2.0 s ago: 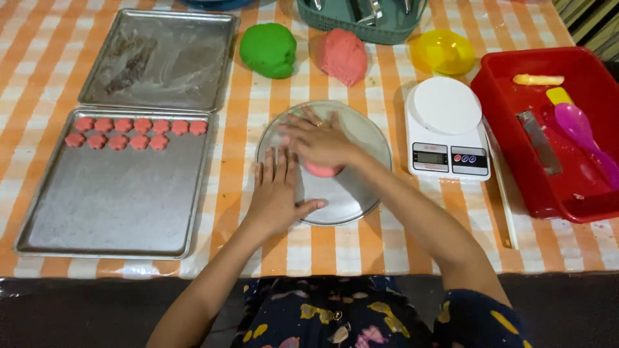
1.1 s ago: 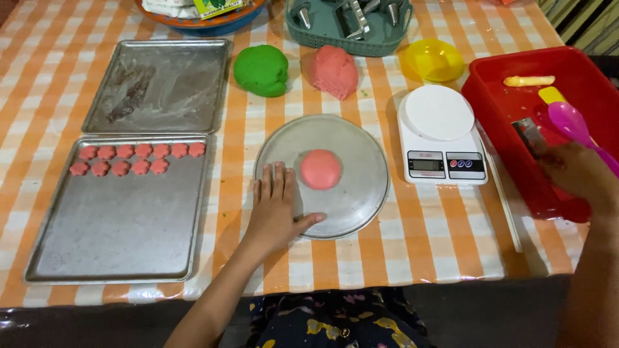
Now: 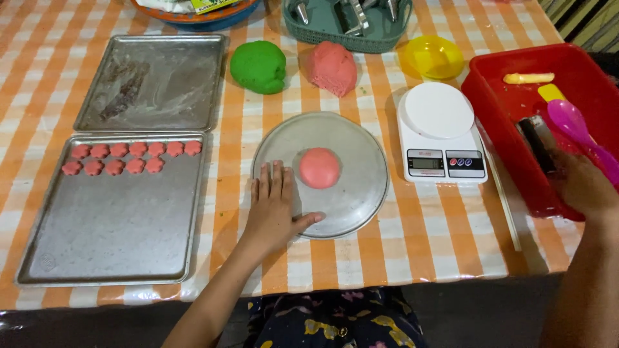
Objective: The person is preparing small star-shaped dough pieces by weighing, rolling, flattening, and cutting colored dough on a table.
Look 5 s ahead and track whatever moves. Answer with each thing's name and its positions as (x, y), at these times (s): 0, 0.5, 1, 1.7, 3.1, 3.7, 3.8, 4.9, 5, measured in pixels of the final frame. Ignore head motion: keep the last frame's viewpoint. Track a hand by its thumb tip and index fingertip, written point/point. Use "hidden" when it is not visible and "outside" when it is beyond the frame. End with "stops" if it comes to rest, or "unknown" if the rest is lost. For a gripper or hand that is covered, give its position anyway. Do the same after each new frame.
steel rolling pin: hidden (550, 177) (550, 177) (550, 47) (326, 177) (319, 149) (320, 149) (325, 182) (324, 176)
metal dough cutter with black handle: (541, 146) (537, 135) (551, 131) (562, 135) stops
left hand: (322, 214)/(287, 167) (322, 214)/(286, 166) (322, 215)/(286, 167) (315, 205)/(281, 152) (298, 211)/(288, 180) (310, 142)/(290, 129) (310, 141)/(290, 127) (318, 228)/(295, 179) (319, 214)/(293, 168)
right hand: (545, 169)/(533, 153) (543, 151)/(537, 124) (543, 162)/(567, 116) (548, 123)/(562, 127) (357, 199)/(352, 172) (332, 127)/(336, 117) (331, 129)/(336, 119) (347, 202)/(352, 166) (341, 187)/(348, 159)

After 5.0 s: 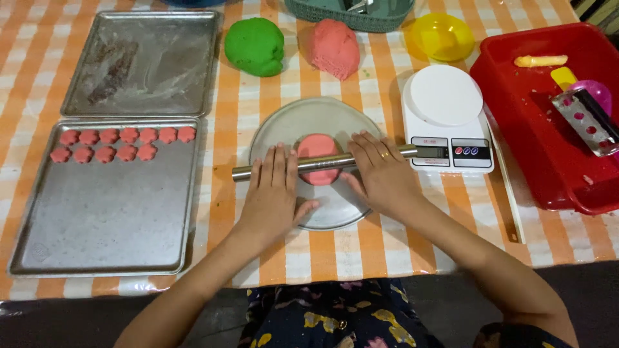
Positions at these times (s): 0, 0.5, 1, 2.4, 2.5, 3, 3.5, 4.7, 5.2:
steel rolling pin: (324, 162) (320, 141) (321, 143) (320, 151) (320, 146) (319, 134) (321, 155) (318, 143) (318, 136)
left hand: (319, 202)/(293, 153) (312, 138)/(293, 119) (309, 144)/(294, 122) (314, 170)/(290, 132) (313, 156)/(289, 126) (303, 122)/(294, 106) (309, 177)/(294, 140) (306, 142)/(291, 117) (300, 115)/(295, 101)
right hand: (342, 174)/(349, 144) (335, 121)/(340, 95) (334, 131)/(339, 110) (333, 149)/(341, 122) (330, 137)/(338, 116) (327, 108)/(333, 95) (337, 159)/(339, 129) (329, 125)/(331, 99) (326, 111)/(329, 93)

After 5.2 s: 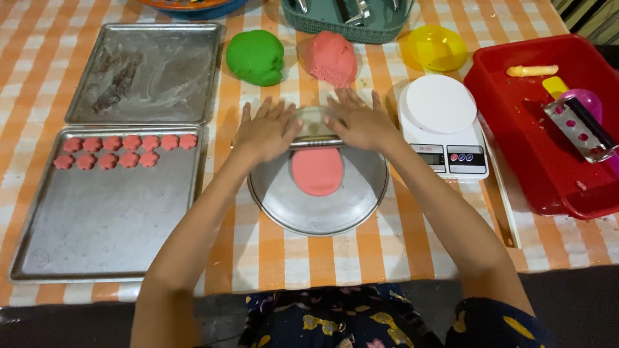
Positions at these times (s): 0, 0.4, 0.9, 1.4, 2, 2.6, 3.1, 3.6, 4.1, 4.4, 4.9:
steel rolling pin: (316, 142) (317, 157) (320, 175) (323, 193) (317, 157) (315, 143) (318, 172) (323, 193) (317, 161) (316, 144) (317, 156)
left hand: (299, 122)/(294, 108) (306, 166)/(292, 136) (319, 222)/(295, 166) (323, 255)/(301, 204) (305, 159)/(288, 135) (294, 116)/(287, 102) (305, 198)/(289, 155) (314, 240)/(293, 194) (310, 162)/(292, 134) (302, 115)/(290, 91) (309, 143)/(296, 125)
right hand: (324, 118)/(326, 101) (330, 157)/(332, 127) (340, 205)/(344, 160) (348, 234)/(351, 188) (324, 141)/(327, 112) (325, 118)/(326, 97) (334, 191)/(334, 153) (345, 230)/(342, 189) (326, 148)/(325, 121) (330, 107)/(330, 82) (329, 136)/(332, 119)

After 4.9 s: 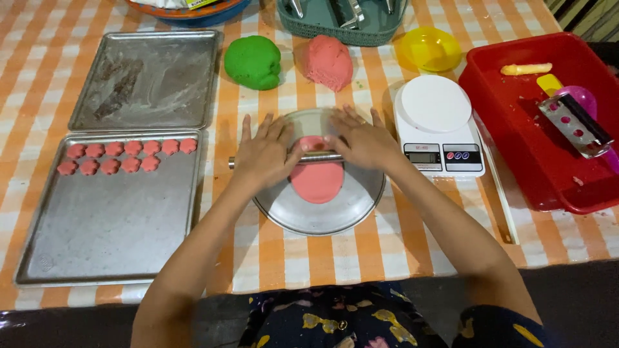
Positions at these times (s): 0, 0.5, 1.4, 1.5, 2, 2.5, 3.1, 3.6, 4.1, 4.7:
steel rolling pin: (314, 157) (319, 178) (319, 163) (318, 159) (316, 138) (312, 169) (318, 191) (316, 154) (319, 152) (315, 192)
small smooth piece of pink dough: (316, 170) (317, 168) (317, 148) (318, 149) (318, 152) (314, 174) stops
round metal plate: (317, 171) (317, 171) (318, 151) (319, 151) (319, 153) (316, 173) stops
left hand: (305, 144)/(294, 127) (313, 205)/(292, 161) (311, 198)/(293, 153) (309, 184)/(292, 144) (310, 115)/(295, 104) (301, 167)/(285, 140) (318, 222)/(294, 176) (296, 132)/(283, 110) (287, 126)/(276, 116) (312, 227)/(290, 182)
right hand: (325, 137)/(328, 120) (336, 186)/(338, 153) (338, 163)/(340, 138) (335, 151)/(340, 130) (332, 110)/(341, 103) (325, 152)/(324, 136) (346, 201)/(343, 172) (333, 112)/(333, 93) (332, 107)/(335, 104) (346, 191)/(339, 159)

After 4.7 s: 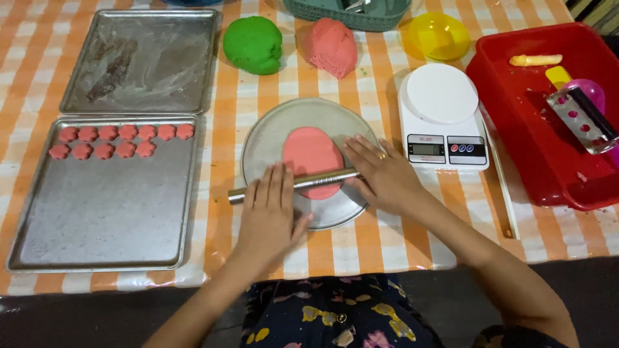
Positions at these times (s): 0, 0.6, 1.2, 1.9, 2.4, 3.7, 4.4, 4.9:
steel rolling pin: (314, 181) (311, 162) (309, 114) (310, 115) (311, 149) (309, 108) (311, 101) (372, 9)
small smooth piece of pink dough: (313, 162) (312, 149) (310, 136) stops
round metal plate: (311, 163) (310, 150) (310, 136) stops
left hand: (310, 216)/(289, 170) (303, 191)/(281, 147) (278, 68)/(269, 61) (288, 75)/(287, 79) (296, 160)/(286, 127) (282, 49)/(269, 36) (279, 34)/(282, 38) (326, 65)/(336, 54)
right hand: (346, 180)/(340, 147) (332, 154)/(331, 124) (333, 74)/(336, 64) (331, 74)/(330, 64) (331, 159)/(329, 125) (333, 48)/(344, 23) (352, 109)/(342, 95) (419, 74)/(420, 57)

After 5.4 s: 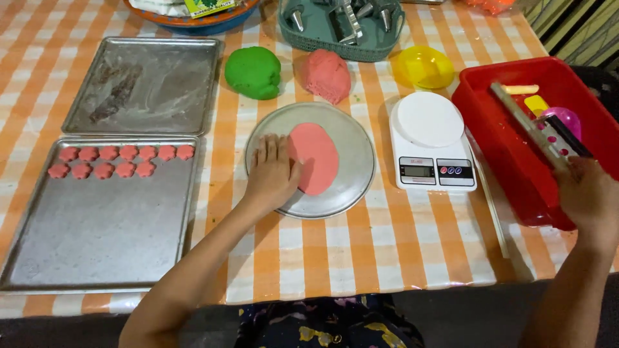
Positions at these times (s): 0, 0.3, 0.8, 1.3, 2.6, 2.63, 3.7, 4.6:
steel rolling pin: (534, 131) (520, 164) hidden hidden hidden hidden hidden hidden
metal dough cutter with black handle: (563, 143) (563, 143) (563, 143) (563, 143) (328, 148) (325, 147) (312, 153) (310, 152)
left hand: (300, 160)/(282, 136) (298, 197)/(274, 160) (303, 218)/(277, 169) (301, 219)/(278, 169) (299, 219)/(277, 177) (299, 219)/(277, 177) (294, 215)/(276, 175) (374, 134)/(370, 81)
right hand: (561, 162)/(556, 166) (542, 176)/(529, 178) (388, 40)/(371, 25) (410, 59)/(390, 55) (326, 134)/(327, 131) (323, 133)/(324, 130) (339, 98)/(342, 99) (327, 87)/(324, 91)

